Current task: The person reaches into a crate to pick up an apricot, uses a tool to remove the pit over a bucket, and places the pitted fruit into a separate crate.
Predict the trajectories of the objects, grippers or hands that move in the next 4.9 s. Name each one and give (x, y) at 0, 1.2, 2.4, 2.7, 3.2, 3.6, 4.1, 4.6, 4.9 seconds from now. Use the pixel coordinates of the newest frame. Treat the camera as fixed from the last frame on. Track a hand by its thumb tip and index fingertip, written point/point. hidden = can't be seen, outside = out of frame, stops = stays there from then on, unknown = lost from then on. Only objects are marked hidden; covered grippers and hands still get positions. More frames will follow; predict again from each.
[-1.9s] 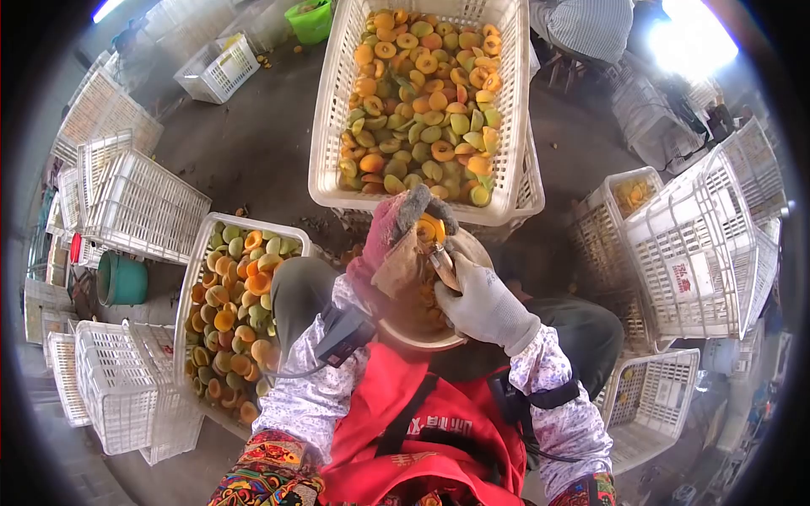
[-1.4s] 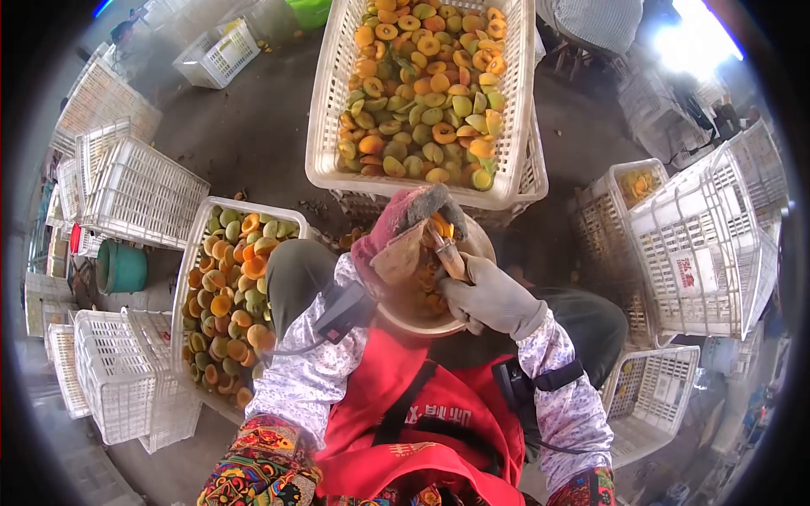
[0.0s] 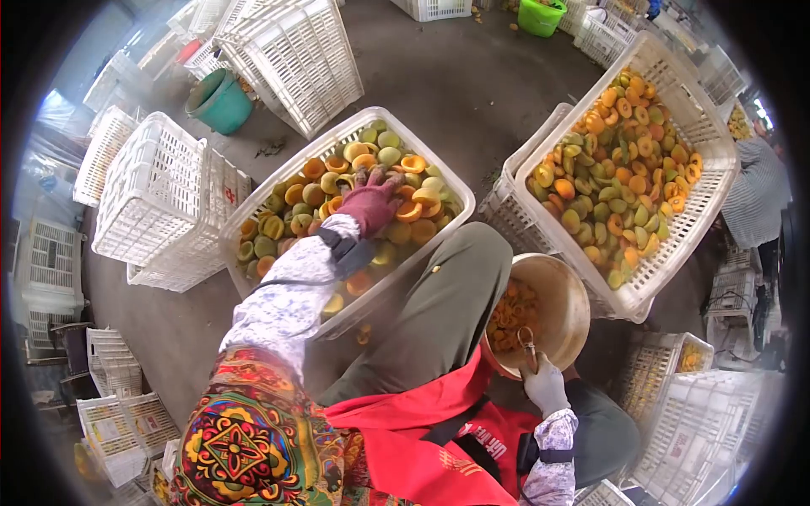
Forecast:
wooden-handled metal loop pitting tool: (530, 350) (539, 362) (545, 382) (581, 355) (595, 364) (613, 288) (589, 300) (583, 316) (584, 332)
orange apricot half: hidden hidden hidden hidden hidden (610, 237) (586, 267) (581, 283) (602, 303)
left hand: (400, 201)/(400, 178) (382, 198)/(376, 167) (295, 240)/(288, 218) (457, 167)/(459, 143) (573, 193)/(577, 185) (607, 242)/(620, 222) (576, 235)/(589, 254) (580, 247)/(582, 274) (616, 263)/(615, 290)
right hand: (525, 364)/(533, 361) (531, 369)/(538, 364) (535, 390)/(540, 380) (571, 369)/(576, 367) (588, 373)/(596, 363) (599, 307)/(609, 311) (573, 323)/(594, 309) (574, 332)/(577, 323) (570, 350)/(566, 358)

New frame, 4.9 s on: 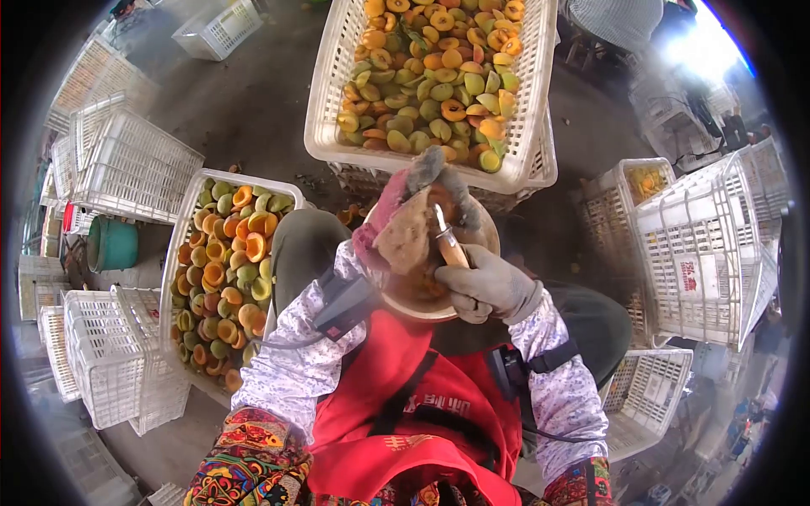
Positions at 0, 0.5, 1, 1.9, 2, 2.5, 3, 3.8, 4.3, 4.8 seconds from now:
wooden-handled metal loop pitting tool: (448, 243) (469, 279) (472, 287) (473, 273) (482, 262) (419, 222) (408, 223) (427, 247) (452, 273) (472, 280)
orange apricot half: (439, 202) (203, 261) hidden hidden hidden hidden hidden hidden hidden hidden
yellow-orange apricot half: hidden hidden hidden (401, 138) (400, 132) (388, 191) (385, 198) (422, 216) (426, 203) hidden
left hand: (422, 153)/(446, 179) (188, 253)/(195, 247) (173, 330)/(169, 330) (386, 140)/(394, 128) (385, 134)/(397, 119) (385, 186)/(384, 160) (361, 189)/(390, 190) (394, 173)/(424, 201) (409, 171)/(435, 193) (187, 278)/(190, 262)
right hand: (441, 272)/(448, 282) (465, 292)/(475, 279) (465, 297)/(472, 284) (474, 292)/(481, 279) (476, 283)/(486, 270) (417, 254)/(436, 237) (409, 257)/(423, 233) (416, 282)/(420, 297) (449, 305)/(448, 304) (467, 292)/(477, 282)

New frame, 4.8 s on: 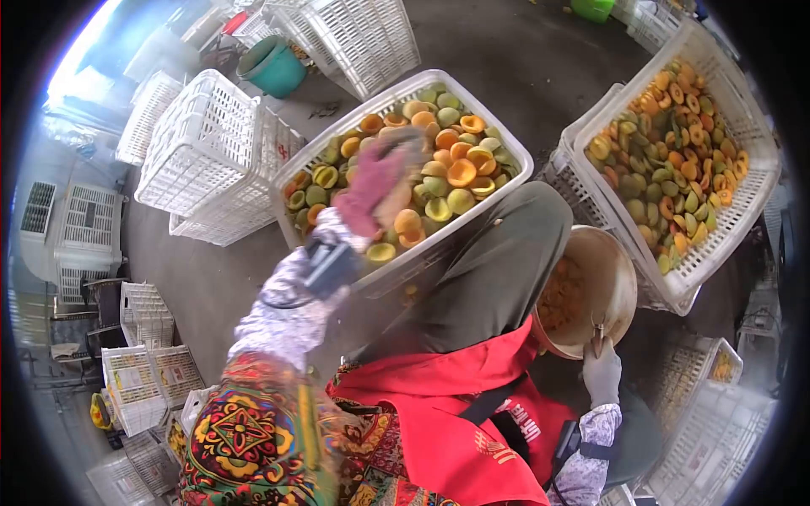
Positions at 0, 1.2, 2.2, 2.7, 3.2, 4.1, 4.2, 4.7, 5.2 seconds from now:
wooden-handled metal loop pitting tool: (597, 338) (622, 348) (634, 264) (620, 269) (615, 270) (586, 315) (582, 321) (586, 334) (609, 328)
green apricot half: hidden hidden (643, 238) (632, 244) (637, 247) (629, 201) (594, 170) hidden hidden
left hand: (412, 144)/(420, 134) (633, 191)/(643, 182) (647, 240)/(655, 225) (635, 231)/(641, 233) (650, 224)/(648, 240) (621, 173)/(635, 197) (563, 151)/(580, 166) (343, 158)/(337, 145) (634, 176)/(624, 168)
right hand: (589, 344)/(597, 342) (613, 360)/(625, 350) (622, 291)/(642, 275) (604, 293)/(621, 283) (601, 292)/(611, 285) (573, 327)/(582, 317) (578, 333)/(586, 327) (577, 345)/(589, 340) (599, 342)/(610, 334)

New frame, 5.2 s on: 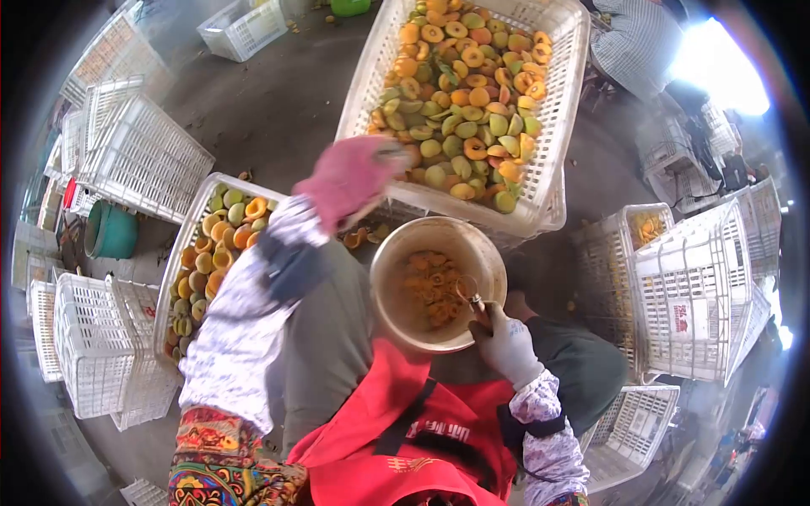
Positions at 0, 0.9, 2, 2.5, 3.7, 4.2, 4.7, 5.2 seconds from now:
wooden-handled metal loop pitting tool: (477, 306) (453, 249) (451, 310) (493, 288) (509, 257) (494, 277) (487, 306) (471, 323)
orange apricot half: hidden hidden hidden hidden (514, 227) (482, 236) hidden hidden
left hand: (392, 165)/(385, 162) (409, 201)/(433, 199) (372, 199)/(381, 199) (445, 171)/(441, 148) (525, 247)/(523, 211) (450, 206)/(472, 222) (489, 223)/(503, 217) (231, 187)/(225, 185)
right hand: (475, 325)/(483, 310) (451, 279)/(467, 255) (443, 338)/(447, 348) (490, 311)/(504, 302) (505, 280)/(519, 271) (486, 300)/(483, 288) (479, 322)/(477, 331) (469, 335)/(482, 327)

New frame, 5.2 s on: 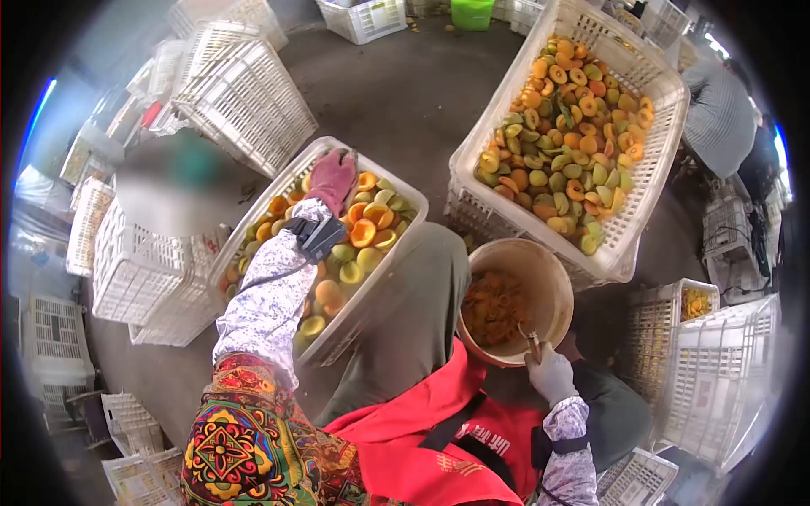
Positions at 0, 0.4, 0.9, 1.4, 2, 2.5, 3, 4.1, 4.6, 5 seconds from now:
wooden-handled metal loop pitting tool: (533, 344) (545, 337) (575, 345) (572, 269) (559, 288) (556, 295) (548, 317) (574, 277) (579, 320) (596, 323)
orange apricot half: hidden hidden hidden (570, 239) (563, 254) (567, 265) (554, 236) hidden hidden hidden
left hand: (352, 154)/(344, 150) (440, 151)/(429, 125) (555, 224)/(549, 210) (539, 235)/(558, 224) (563, 210)/(570, 225) (566, 220)/(570, 238) (566, 199)/(566, 203) (537, 172)/(541, 169) (363, 156)/(364, 142) (558, 215)/(548, 198)
right hand: (529, 354)/(541, 351) (541, 350)/(551, 346) (570, 356)/(579, 343) (561, 291)/(575, 281) (545, 312)/(539, 314) (543, 315)/(548, 306) (541, 344)/(538, 345) (563, 295)/(573, 294) (568, 337)/(577, 332) (585, 340)/(592, 333)

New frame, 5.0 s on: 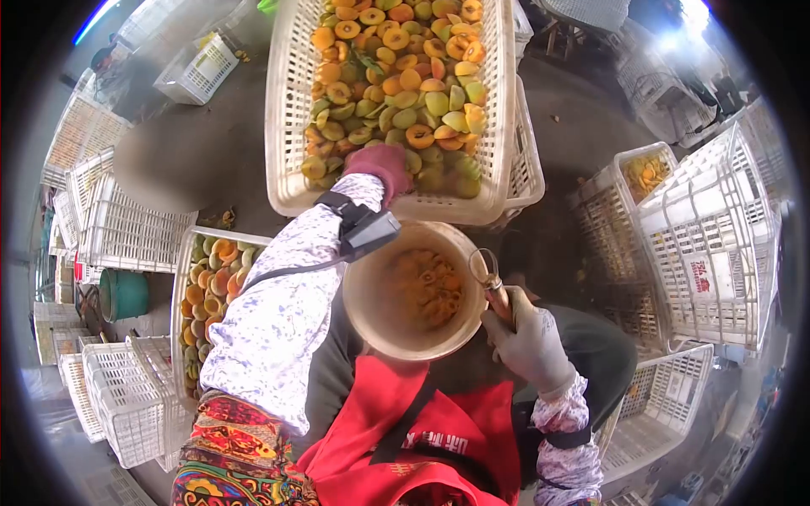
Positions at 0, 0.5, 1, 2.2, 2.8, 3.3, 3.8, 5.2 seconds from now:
wooden-handled metal loop pitting tool: (494, 288) (501, 285) (424, 257) (394, 301) (436, 318) (453, 320) (445, 319) (443, 323)
yellow-orange apricot half: hidden (388, 168) (401, 219) (383, 266) (283, 234) hidden hidden hidden
left hand: (408, 178)/(392, 164) (390, 165)/(375, 144) (393, 233)/(412, 187) (369, 256)/(385, 226) (257, 215)/(264, 205) (172, 304)/(173, 308) (194, 247)/(185, 242) (192, 297)/(189, 290)
right hand: (485, 316)/(494, 301) (493, 311)/(502, 296) (426, 285)/(439, 268) (389, 341)/(390, 344) (432, 332)/(448, 320) (447, 333)/(460, 324) (439, 332)/(451, 329) (434, 334)/(442, 328)

